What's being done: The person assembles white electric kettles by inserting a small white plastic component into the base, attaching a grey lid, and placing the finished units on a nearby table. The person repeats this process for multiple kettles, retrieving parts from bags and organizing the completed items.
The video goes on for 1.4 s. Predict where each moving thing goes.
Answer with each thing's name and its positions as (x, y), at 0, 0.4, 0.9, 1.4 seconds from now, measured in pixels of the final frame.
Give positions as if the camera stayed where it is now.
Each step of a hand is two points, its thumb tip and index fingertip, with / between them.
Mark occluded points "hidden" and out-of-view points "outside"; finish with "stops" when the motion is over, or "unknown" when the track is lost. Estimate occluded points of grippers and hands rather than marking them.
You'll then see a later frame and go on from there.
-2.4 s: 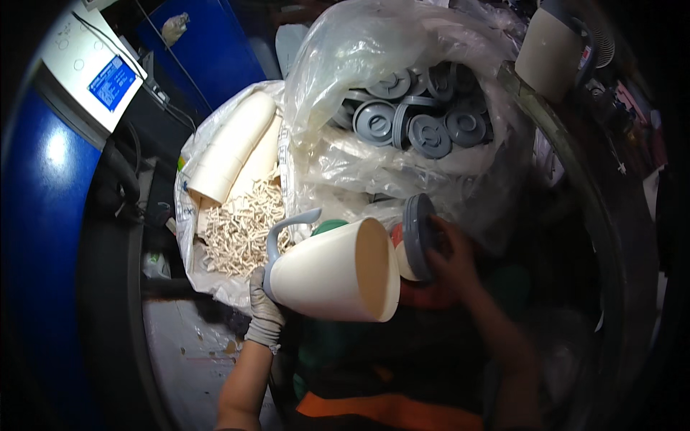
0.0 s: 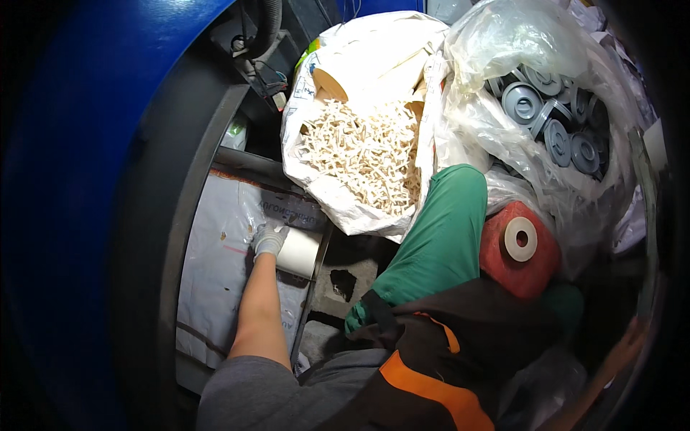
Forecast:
white kettle body without handle: (296, 251) (310, 215) (481, 298) (471, 302)
left hand: (281, 221)/(269, 221) (262, 166)/(268, 165) (489, 315)/(506, 279) (477, 321)/(481, 300)
right hand: (630, 314)/(642, 308) (566, 274)/(568, 257) (482, 324)/(503, 292) (481, 316)/(496, 292)

